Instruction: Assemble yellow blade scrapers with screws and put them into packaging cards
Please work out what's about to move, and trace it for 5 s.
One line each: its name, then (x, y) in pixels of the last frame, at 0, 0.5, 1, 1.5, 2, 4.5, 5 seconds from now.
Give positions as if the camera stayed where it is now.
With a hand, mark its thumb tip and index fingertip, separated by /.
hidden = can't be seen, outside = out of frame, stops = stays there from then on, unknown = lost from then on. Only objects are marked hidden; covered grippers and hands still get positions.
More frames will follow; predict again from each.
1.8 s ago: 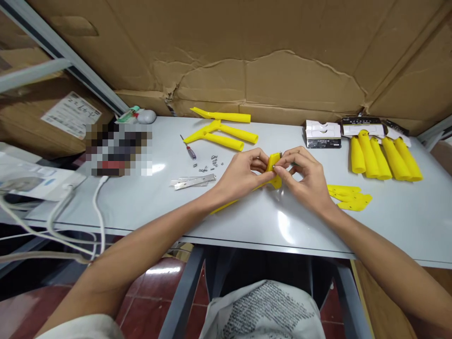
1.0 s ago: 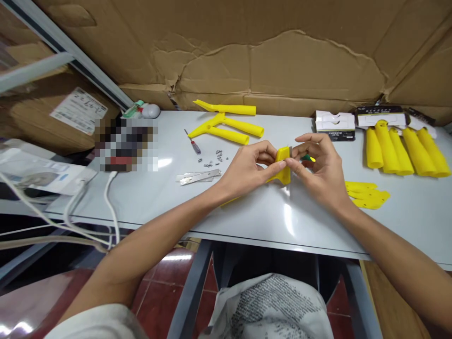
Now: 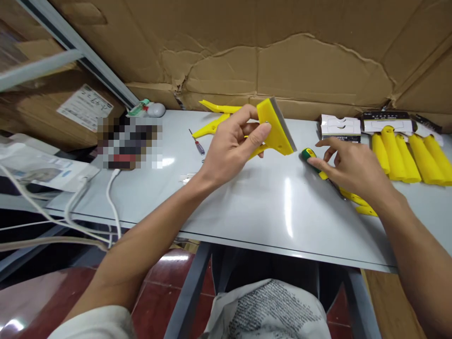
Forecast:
yellow blade scraper: (267, 137) (276, 161) (275, 167) (271, 166) (281, 165) (278, 162) (274, 161)
green and yellow screwdriver: (316, 165) (354, 123) (328, 136) (325, 135) (319, 129) hidden (325, 123)
left hand: (284, 123)/(270, 129) (283, 171)/(286, 172) (284, 179)/(287, 175) (285, 180)/(287, 176) (286, 180)/(287, 172) stops
right hand: (307, 160)/(315, 149) (352, 118)/(377, 97) (311, 141)/(342, 115) (309, 142)/(344, 109) (303, 146)/(335, 102) unknown

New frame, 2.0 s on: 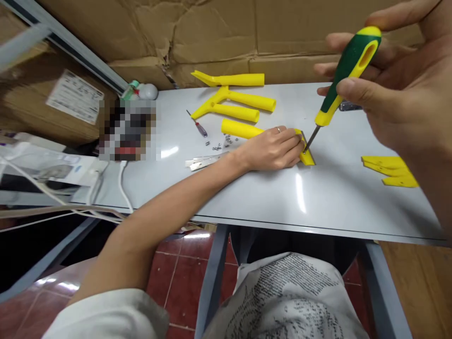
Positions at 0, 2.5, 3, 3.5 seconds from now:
green and yellow screwdriver: (340, 85) hidden (345, 80) (376, 50)
left hand: (298, 155)/(297, 147) (296, 155)/(295, 148) (295, 155)/(295, 147) (290, 145)/(305, 142)

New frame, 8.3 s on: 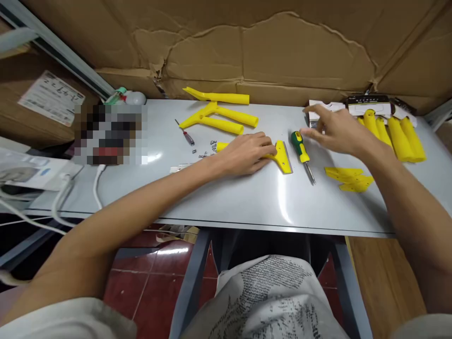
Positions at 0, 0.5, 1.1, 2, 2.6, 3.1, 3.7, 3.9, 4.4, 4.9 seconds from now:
yellow blade scraper: (269, 154) (267, 144) (267, 146) (267, 147) (269, 146) (270, 145) (268, 145) stops
green and yellow screwdriver: (302, 152) (324, 111) (316, 117) (317, 115) (307, 108) (313, 113) (312, 113) (297, 129) (323, 109) (323, 113)
left hand: (270, 158)/(271, 155) (268, 149)/(276, 148) (267, 150)/(277, 149) (266, 150)/(275, 150) (269, 153)/(278, 152) (272, 154)/(278, 149) (268, 152)/(279, 149) stops
right hand: (298, 136)/(302, 118) (312, 122)/(331, 84) (306, 136)/(327, 89) (306, 131)/(326, 87) (295, 140)/(303, 89) (290, 142)/(310, 98) (299, 130)/(319, 94) (291, 144)/(306, 104) (309, 133)/(326, 90) (304, 139)/(333, 88)

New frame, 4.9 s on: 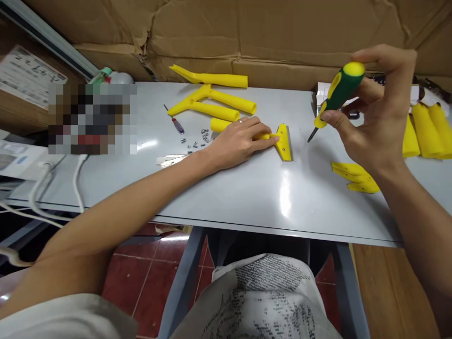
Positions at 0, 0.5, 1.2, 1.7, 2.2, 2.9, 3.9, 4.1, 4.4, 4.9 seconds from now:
green and yellow screwdriver: (335, 97) (325, 103) (320, 103) (325, 103) (322, 103) (310, 102) (326, 101) (325, 102) (321, 102) (312, 106)
right hand: (310, 127)/(355, 51) (318, 134)/(348, 70) (319, 134)/(345, 70) (312, 122)/(345, 71) (311, 125)/(345, 61) (291, 153)/(334, 63) (309, 133)/(352, 60) (310, 125)/(349, 60) (308, 137)/(339, 60) (295, 155)/(334, 63)

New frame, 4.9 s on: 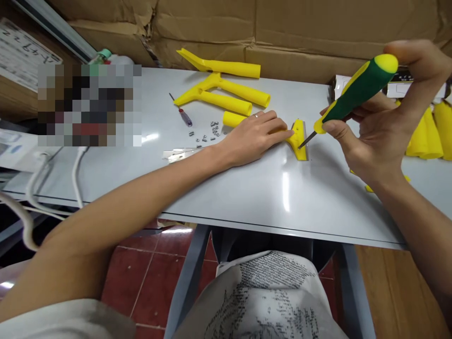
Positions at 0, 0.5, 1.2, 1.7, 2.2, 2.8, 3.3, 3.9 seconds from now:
green and yellow screwdriver: (348, 100) (366, 97) (362, 98) (357, 98) (357, 98) (362, 100) (362, 98) (357, 100)
right hand: (321, 154)/(382, 51) (333, 148)/(414, 47) (344, 133)/(412, 39) (344, 148)/(406, 41) (328, 132)/(388, 50) (338, 119)/(403, 47) (343, 115)/(395, 40) (326, 120)/(375, 64)

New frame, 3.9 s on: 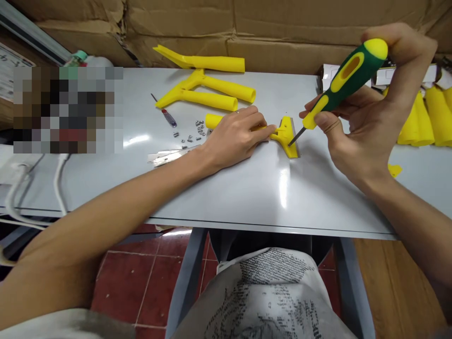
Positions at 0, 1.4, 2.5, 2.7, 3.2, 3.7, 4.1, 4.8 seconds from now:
yellow blade scraper: (270, 133) (277, 147) stops
green and yellow screwdriver: (338, 88) (324, 122) (323, 128) (322, 127) (321, 127) (321, 127) (320, 128) (323, 115)
small metal screw: hidden hidden hidden hidden hidden hidden (220, 130) (261, 128)
left hand: (268, 136)/(274, 132) (197, 131)/(195, 115) (214, 126)/(210, 129) (215, 125)/(212, 128) (190, 98)/(181, 100) (213, 130)/(214, 132) (219, 128)/(219, 132) (259, 125)/(258, 133)
right hand: (307, 111)/(355, 46) (316, 122)/(319, 97) (313, 127)/(315, 101) (313, 127)/(315, 102) (312, 127)/(315, 102) (311, 126)/(314, 102) (311, 127)/(314, 102) (284, 136)/(280, 130)

